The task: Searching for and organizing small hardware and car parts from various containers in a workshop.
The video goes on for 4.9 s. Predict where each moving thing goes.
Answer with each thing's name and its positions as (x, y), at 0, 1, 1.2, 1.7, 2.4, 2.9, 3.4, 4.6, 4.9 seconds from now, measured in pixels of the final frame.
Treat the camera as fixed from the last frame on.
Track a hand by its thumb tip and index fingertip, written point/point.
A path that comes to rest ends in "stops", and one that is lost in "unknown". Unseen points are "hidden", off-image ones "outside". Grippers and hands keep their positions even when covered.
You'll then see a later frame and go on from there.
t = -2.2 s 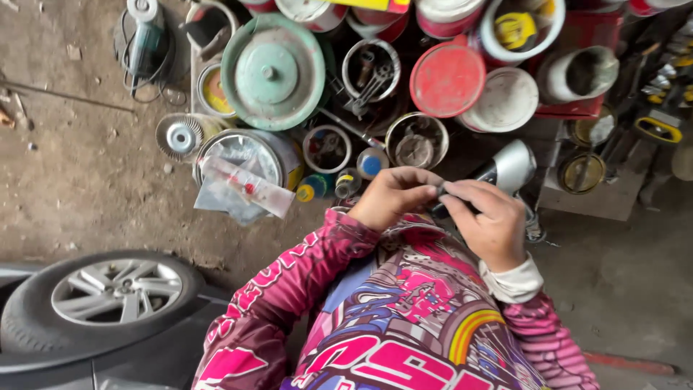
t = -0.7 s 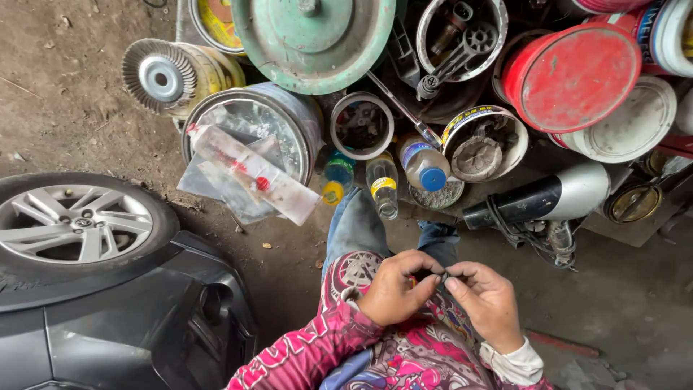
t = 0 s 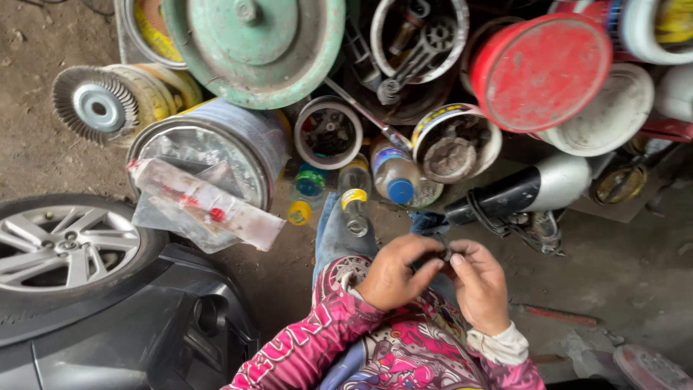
small cup caked with grey putty: (448, 158) (447, 165) (443, 163) (601, 138) (599, 126) stops
white and yellow tub of washers: (457, 144) (450, 146) (449, 143) (443, 139) (472, 212) (500, 312) (512, 316) (482, 328) (476, 328)
left hand: (437, 262)/(437, 244) (444, 190)/(412, 155) (441, 195)/(412, 155) (430, 179)/(420, 177) (438, 231)/(425, 241) (452, 324)/(440, 322) (441, 386)/(449, 379) outside/(513, 367) outside/(523, 366)
right hand: (459, 259)/(452, 247) (459, 171)/(471, 153) (457, 162)/(466, 155) (621, 143)/(614, 148) (544, 251)/(515, 241) (568, 345)/(513, 291) (587, 366)/(537, 302) (553, 372)/(511, 306) (532, 363)/(493, 313)

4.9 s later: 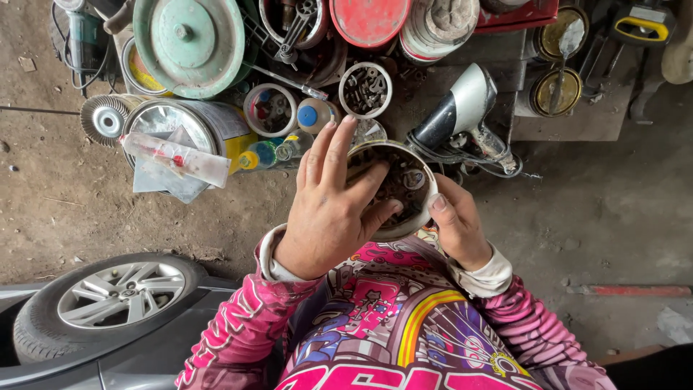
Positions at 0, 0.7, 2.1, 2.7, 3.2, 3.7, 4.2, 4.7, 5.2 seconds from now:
white and yellow tub of washers: (390, 190) (398, 186) (404, 182) (436, 167) (417, 127) outside outside outside outside
left hand: (397, 207)/(383, 165) (387, 194)/(393, 175) (378, 187)/(382, 158) (405, 173)/(400, 134) (389, 129)/(379, 90) (373, 106)/(367, 67) (358, 127)/(350, 98) (353, 146)/(346, 119) (351, 244)/(342, 215)
right hand: (435, 198)/(411, 181) (439, 196)/(414, 175) (455, 192)/(429, 175) (475, 178)/(463, 164) (452, 140)/(455, 111) (531, 16)/outside outside outside (529, 91)/(534, 67)

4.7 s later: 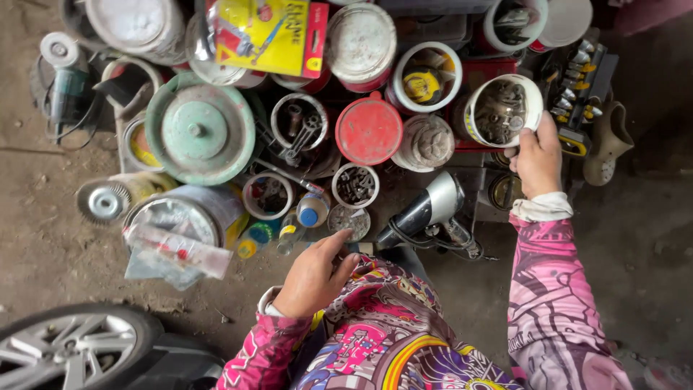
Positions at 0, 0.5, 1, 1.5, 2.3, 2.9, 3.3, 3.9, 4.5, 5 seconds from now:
small dark bolt: hidden hidden (331, 386) (205, 302) (222, 270) hidden hidden hidden hidden hidden
white and yellow tub of washers: (504, 110) (491, 118) (491, 118) (491, 118) (491, 118) (491, 118) (491, 118) hidden hidden hidden
grey cup of assorted parts: hidden hidden hidden outside (87, 24) outside (68, 274) (75, 266) (44, 270) (74, 262)
white tube with red cap: (179, 251) (179, 251) (179, 251) (179, 251) (179, 251) (169, 244) (214, 122) (170, 154) stops
flat black square piece: hidden hidden hidden hidden (130, 20) (72, 257) (150, 244) (146, 244) (157, 243) (198, 221)
blue plastic cap: hidden hidden hidden (89, 17) (89, 17) (34, 293) (127, 276) (109, 278) (91, 280) (91, 280)
long grey metal bracket: hidden hidden hidden hidden hidden (17, 285) (108, 270) (105, 273) (105, 273) (115, 258)
left hand: (355, 259)/(349, 232) (347, 343)/(339, 313) (332, 365)/(343, 363) (195, 304)/(209, 297) (117, 49)/(95, 36) (33, 299)/(32, 254) (114, 283)/(109, 245) (137, 287)/(114, 239) (126, 290)/(102, 253) (133, 262)/(132, 244)
right hand: (527, 130)/(527, 109) (492, 207)/(496, 190) outside/(323, 374) (212, 309)/(212, 300) (225, 270)/(223, 257) (161, 272)/(163, 234) (224, 151)/(241, 129) (147, 261)/(152, 243) (152, 246)/(159, 229) (187, 220)/(188, 211)

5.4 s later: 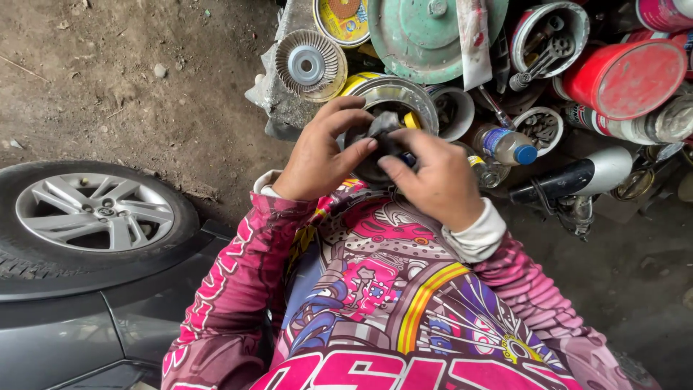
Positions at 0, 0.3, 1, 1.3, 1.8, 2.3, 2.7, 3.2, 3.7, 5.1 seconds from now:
short silver bolt: hidden hidden (430, 133) (432, 148) (421, 172) (422, 177) (411, 178) (338, 148) hidden hidden
blue plastic cap: (391, 166) (391, 166) (391, 166) (391, 166) hidden hidden hidden (389, 161) (447, 134) (417, 154)
long grey metal bracket: (383, 126) (369, 123) (369, 121) (373, 125) stops
left hand: (369, 145)/(368, 119) (362, 146)/(358, 121) (364, 148)/(356, 125) (366, 149)/(357, 131) (413, 188)/(409, 164) (413, 195)/(410, 162) (406, 196)/(405, 169) (334, 155)/(333, 142) (320, 158)/(327, 147) (367, 159)/(367, 149)
right hand: (398, 155)/(403, 133) (408, 138)/(400, 127) (433, 145)/(436, 136) (440, 158)/(444, 138) (431, 184)/(434, 161) (436, 175)/(424, 168) (428, 177)/(418, 172) (390, 176)/(397, 143) (447, 135)/(452, 116) (414, 170)/(413, 137)

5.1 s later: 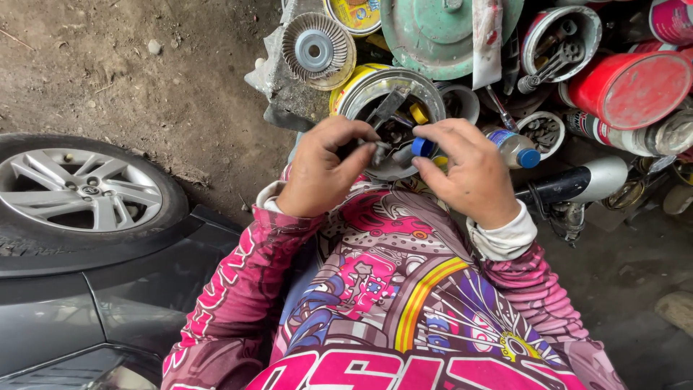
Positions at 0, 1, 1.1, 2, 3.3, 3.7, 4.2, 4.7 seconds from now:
grey cup of assorted parts: (398, 130) (398, 130) (398, 130) (394, 123) (395, 111) (397, 109) (452, 54) outside
blue plastic cap: (422, 146) (393, 162) (393, 162) (390, 162) (384, 151) (388, 148) (441, 98) outside
long grey metal bracket: (387, 109) (385, 120) (390, 133) (397, 138) (389, 132) (392, 131) (446, 78) outside
left hand: (371, 149)/(371, 138) (353, 149)/(354, 138) (349, 146)/(349, 135) outside (326, 11)/(323, 12) outside outside outside
right hand: (417, 163)/(419, 130) (409, 124)/(406, 95) (421, 132)/(420, 118) (429, 148)/(440, 117) (424, 142)/(436, 110) (428, 139)/(441, 107) (489, 84)/(497, 49) outside

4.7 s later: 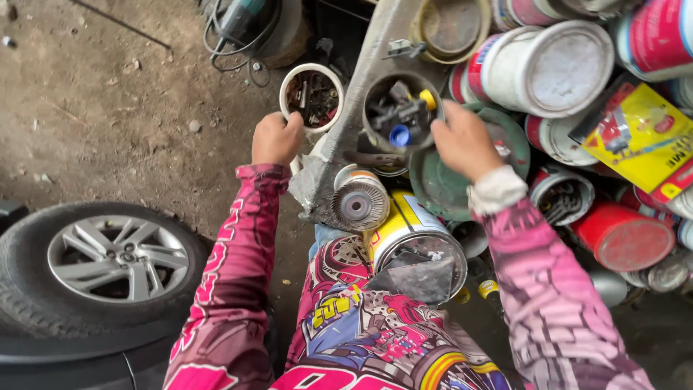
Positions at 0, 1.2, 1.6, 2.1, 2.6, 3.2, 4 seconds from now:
small dark bolt: hidden hidden hidden (506, 361) (508, 343) (511, 325) (480, 319)
grey cup of assorted parts: (402, 112) (409, 133) hidden hidden hidden hidden hidden
short silver bolt: hidden hidden hidden (398, 318) (419, 356) hidden hidden
small white and red tub of screws: (312, 97) (425, 286) (434, 304) (450, 332) (450, 332) (450, 332) (456, 325)
left hand: (296, 115)/(293, 128) (399, 291)/(378, 289) (410, 295)/(380, 292) (373, 280)/(431, 291) (387, 320)/(450, 308) (379, 297)/(383, 283) (406, 316)/(413, 307)
right hand: (441, 121)/(441, 110) (451, 293)/(458, 242) (467, 308)/(464, 282) (480, 344)/(481, 325) (419, 355)/(431, 362) (517, 335)/(511, 313) (461, 312)/(472, 301)

